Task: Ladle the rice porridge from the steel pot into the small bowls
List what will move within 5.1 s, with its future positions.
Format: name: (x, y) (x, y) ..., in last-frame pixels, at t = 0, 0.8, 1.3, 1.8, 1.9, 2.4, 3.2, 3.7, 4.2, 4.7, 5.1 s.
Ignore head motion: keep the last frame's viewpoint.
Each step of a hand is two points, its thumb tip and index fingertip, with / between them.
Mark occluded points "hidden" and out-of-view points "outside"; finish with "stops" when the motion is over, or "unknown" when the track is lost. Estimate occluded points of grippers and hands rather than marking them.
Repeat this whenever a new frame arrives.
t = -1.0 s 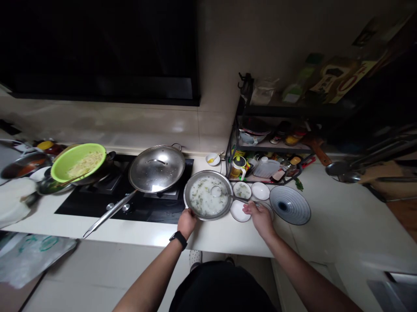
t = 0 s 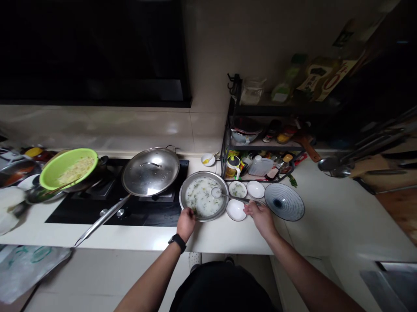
small steel ladle: (231, 197) (231, 197) (253, 194) (267, 195) (266, 195) (260, 194) (222, 203) (224, 194) (223, 197) (230, 195) (258, 193)
right hand: (248, 198)/(245, 207) (249, 198)/(247, 207) (275, 199)/(272, 206) (281, 200)/(276, 207) (277, 203)/(273, 206) (268, 210)/(265, 205) (236, 200)/(234, 210) (240, 195)/(237, 203) (239, 196)/(237, 205) (249, 197)/(247, 205) (281, 201)/(279, 206)

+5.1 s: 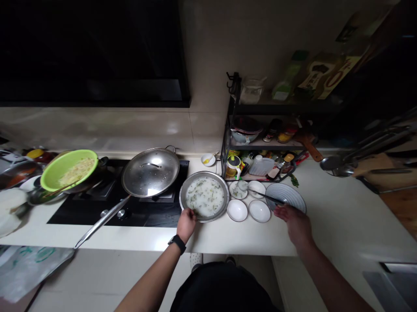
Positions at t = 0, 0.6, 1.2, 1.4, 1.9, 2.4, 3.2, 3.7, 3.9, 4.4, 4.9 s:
small steel ladle: (259, 193) (267, 196) (229, 193) (224, 195) (221, 198) (221, 195) (232, 198) (252, 199) (263, 196) (264, 196) (229, 195)
right hand: (282, 202)/(280, 207) (272, 210)/(269, 209) (242, 203)/(237, 203) (233, 202)/(230, 204) (234, 195)/(233, 204) (237, 194)/(235, 203) (248, 200)/(245, 208) (271, 204)/(269, 211) (283, 201)/(280, 208) (271, 207)/(269, 208) (243, 206)/(238, 204)

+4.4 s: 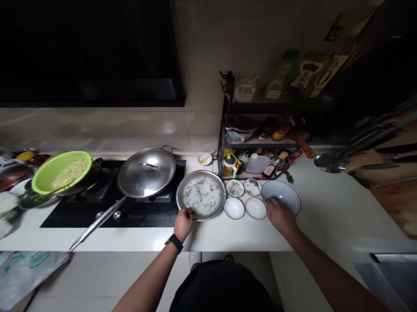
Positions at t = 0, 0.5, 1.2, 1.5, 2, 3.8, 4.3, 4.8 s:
small steel ladle: (259, 193) (225, 193) (221, 198) (222, 195) (222, 195) (263, 193) (237, 191) (222, 201)
right hand: (266, 204)/(264, 205) (238, 203)/(234, 202) (235, 197)/(234, 206) (237, 194)/(235, 203) (237, 194)/(235, 204) (270, 200)/(269, 203) (249, 204)/(245, 200) (235, 200)/(233, 208)

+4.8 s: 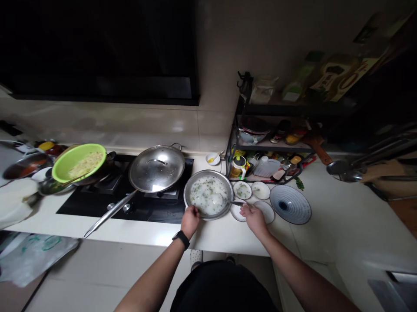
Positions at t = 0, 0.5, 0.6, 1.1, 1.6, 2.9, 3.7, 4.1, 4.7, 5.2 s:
small steel ladle: (230, 202) (233, 196) (234, 197) (245, 200) (257, 200) (277, 194) (238, 196) (233, 201) (235, 197) (242, 198)
left hand: (195, 214)/(197, 213) (195, 214)/(197, 213) (195, 214)/(197, 213) (195, 213)/(197, 213) (200, 212)/(202, 213) (224, 226)/(228, 220) (223, 229)/(229, 221) stops
right hand: (243, 202)/(241, 210) (248, 198)/(245, 207) (249, 198)/(246, 206) (261, 201)/(258, 210) (275, 204)/(272, 212) (294, 204)/(288, 208) (248, 205)/(243, 205) (246, 201)/(243, 208) (250, 198)/(248, 206) (258, 200)/(255, 207)

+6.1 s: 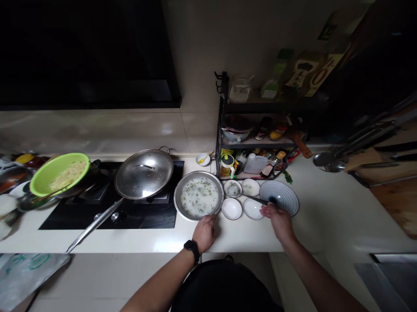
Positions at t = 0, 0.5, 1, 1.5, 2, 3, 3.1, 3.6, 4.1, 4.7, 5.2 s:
small steel ladle: (248, 196) (262, 192) (243, 192) (219, 197) (222, 196) (234, 199) (236, 199) (256, 195) (240, 194) (217, 192) (204, 195)
right hand: (266, 200)/(263, 207) (273, 197)/(269, 202) (253, 208)/(248, 204) (229, 199)/(226, 204) (235, 195)/(234, 203) (250, 199)/(248, 207) (252, 199)/(250, 208) (274, 198)/(271, 205) unknown

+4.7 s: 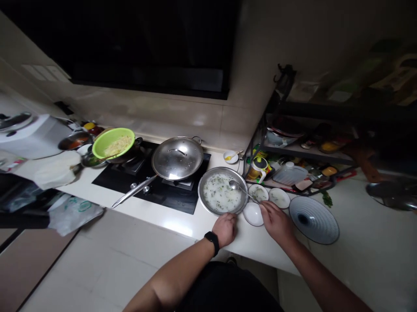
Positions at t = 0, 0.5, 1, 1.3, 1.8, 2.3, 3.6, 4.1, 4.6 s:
small steel ladle: (246, 193) (230, 193) (226, 192) (232, 192) (278, 200) (299, 206) (242, 203) (246, 198) (249, 201)
right hand: (261, 207)/(256, 205) (241, 195)/(240, 200) (242, 189)/(242, 196) (249, 190)/(248, 198) (306, 210)/(304, 214) (314, 218)/(308, 220) (258, 204)/(256, 214) (264, 202)/(260, 210) (267, 204)/(263, 212)

